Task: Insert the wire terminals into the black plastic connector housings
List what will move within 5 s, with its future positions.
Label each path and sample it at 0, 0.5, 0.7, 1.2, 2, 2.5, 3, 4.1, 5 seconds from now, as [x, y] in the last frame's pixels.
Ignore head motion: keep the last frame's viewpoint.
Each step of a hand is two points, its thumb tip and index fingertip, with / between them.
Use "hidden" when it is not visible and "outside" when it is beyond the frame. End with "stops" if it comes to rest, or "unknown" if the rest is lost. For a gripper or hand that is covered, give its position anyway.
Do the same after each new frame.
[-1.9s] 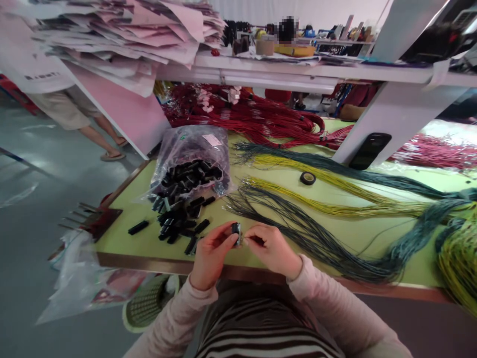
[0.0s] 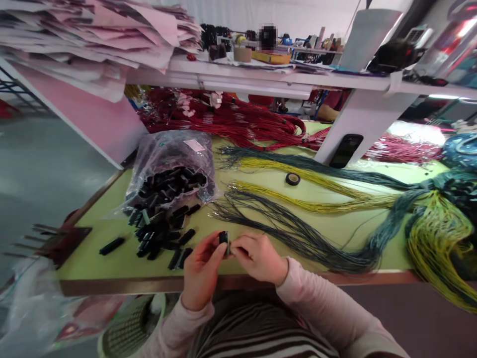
black plastic connector housing: [224, 241] [222, 236] [224, 237] [223, 237] [223, 235] [224, 234] [225, 234] [210, 234] [229, 241]
single dark green wire: [231, 246] [234, 244] [236, 240] [235, 242] [230, 239] [232, 238] [231, 238] [240, 238] [236, 244]
left hand: [223, 245]/[217, 233] [222, 235]/[222, 226] [223, 236]/[222, 227] [223, 238]/[220, 227] [222, 236]/[220, 226] [223, 238]/[221, 223] [223, 238]/[221, 228] [215, 239]/[210, 225] [231, 246]/[234, 249]
right hand: [235, 249]/[232, 256] [239, 243]/[238, 248] [239, 242]/[237, 247] [238, 243]/[235, 248] [235, 242]/[230, 246] [234, 240]/[232, 246] [233, 243]/[229, 247] [241, 242]/[241, 247] [240, 246]/[236, 250]

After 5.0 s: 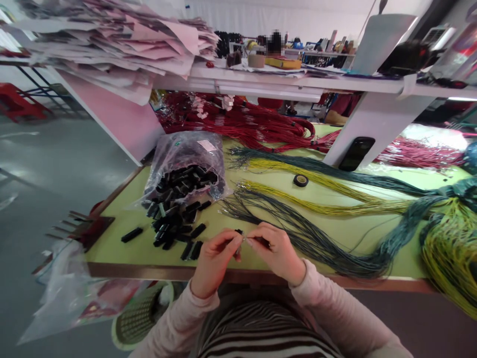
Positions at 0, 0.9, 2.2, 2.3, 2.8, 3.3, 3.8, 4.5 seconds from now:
left hand: [241, 240]/[243, 243] [234, 238]/[231, 221] [235, 239]/[231, 227] stops

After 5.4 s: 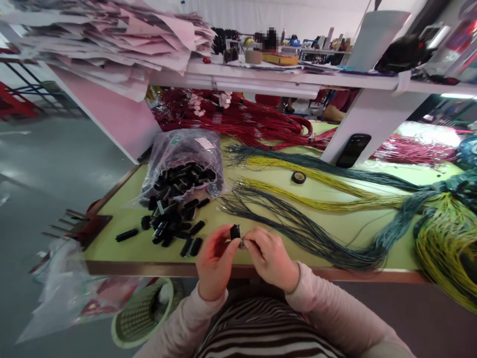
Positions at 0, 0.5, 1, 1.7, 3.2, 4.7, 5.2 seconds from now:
black plastic connector housing: [236, 234] [239, 234] [239, 236] [236, 235] [239, 237] [240, 235] [244, 226]
single dark green wire: [243, 240] [247, 237] [245, 239] [253, 236] [249, 244] [247, 242] [260, 237]
left hand: [237, 241]/[229, 229] [237, 236]/[233, 225] [236, 241]/[232, 228] [232, 241]/[236, 232] [235, 240]/[234, 228] [236, 241]/[235, 227] [242, 228]/[242, 217]
right hand: [248, 242]/[244, 247] [247, 239]/[247, 247] [248, 242]/[244, 247] [256, 234]/[258, 241] [253, 246]/[249, 252] [249, 244]/[243, 248] [273, 205]/[273, 200]

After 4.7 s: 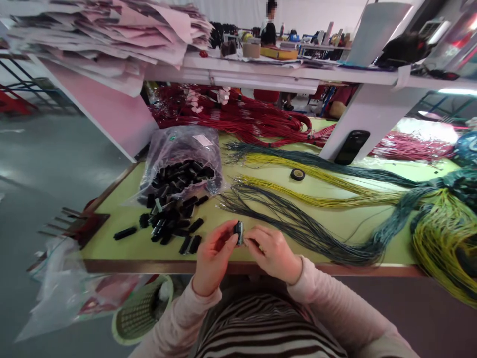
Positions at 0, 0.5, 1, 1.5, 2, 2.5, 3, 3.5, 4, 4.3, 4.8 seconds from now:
black plastic connector housing: [238, 232] [243, 223] [244, 211] [242, 210] [241, 211] [236, 202] [243, 205] stops
bundle of dark green wires: [298, 226] [297, 219] [281, 218] stops
single dark green wire: [245, 238] [258, 233] [261, 225] [260, 223] [257, 225] [255, 216] [259, 222] [260, 223] [261, 224] stops
single yellow wire: hidden hidden hidden [286, 177] [250, 168] [248, 179] [251, 206] stops
left hand: [235, 238]/[233, 224] [240, 224]/[240, 213] [247, 210]/[246, 204] [246, 210]/[244, 204] [240, 211]/[242, 203] [234, 203]/[236, 194] [242, 207]/[242, 195] [242, 207]/[241, 197] [244, 210]/[241, 198] stops
right hand: [247, 240]/[242, 244] [271, 202]/[271, 196] [270, 190]/[269, 189] [283, 176]/[280, 178] [251, 170]/[251, 177] [250, 182]/[245, 182] [255, 206]/[253, 212] [254, 208]/[254, 213] [256, 208]/[257, 215] [255, 209]/[257, 215] [251, 213]/[253, 217]

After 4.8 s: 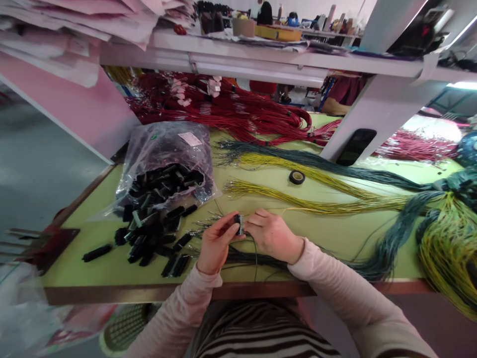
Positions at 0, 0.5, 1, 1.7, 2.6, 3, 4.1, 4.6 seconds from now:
black plastic connector housing: [238, 224] [239, 226] [234, 227] [337, 210] [378, 260] stops
black plastic connector housing: [169, 266] [169, 266] [169, 266] hidden [162, 264] [158, 258] hidden [196, 224]
single yellow wire: [244, 225] [246, 226] [244, 225] [329, 219] [293, 224] [300, 203] [262, 196] hidden
left hand: [238, 227]/[236, 214] [239, 228]/[236, 215] [237, 228]/[234, 214] [201, 231]/[202, 218] [176, 263]/[171, 254] [172, 256]/[172, 248] [264, 195]/[264, 199] [198, 215]/[205, 210]
right hand: [246, 231]/[248, 235] [246, 228]/[244, 232] [247, 226]/[244, 231] [325, 226]/[327, 217] [295, 230]/[293, 234] [304, 208]/[298, 207] [344, 231]/[335, 233] [239, 253]/[241, 255]

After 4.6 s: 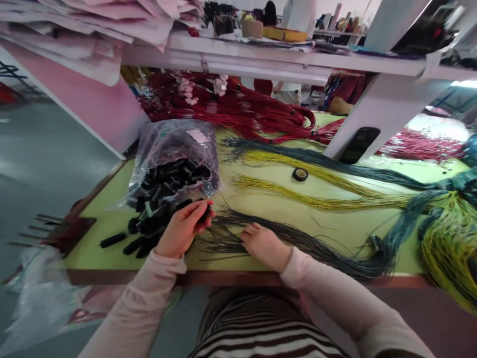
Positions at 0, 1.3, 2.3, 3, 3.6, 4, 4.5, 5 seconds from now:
black plastic connector housing: [206, 213] [221, 225] [227, 231] [228, 225] [230, 228] [224, 222] [228, 212] [249, 208]
single dark green wire: [241, 237] [233, 228] [239, 236] [236, 230] [238, 232] [240, 234] [245, 224] [261, 223]
single yellow wire: hidden hidden hidden hidden hidden [252, 197] [251, 194] [258, 207]
left hand: [208, 204]/[214, 201] [226, 227]/[223, 218] [227, 233]/[227, 214] [232, 231]/[227, 216] [232, 231]/[227, 218] [226, 223]/[225, 216] [230, 214]/[229, 209] [247, 212]/[246, 204]
right hand: [245, 242]/[247, 245] [236, 229]/[235, 232] [242, 238]/[240, 245] [239, 232]/[237, 242] [241, 235]/[237, 240] [249, 204]/[250, 210] [251, 196]/[248, 197] [260, 208]/[257, 211]

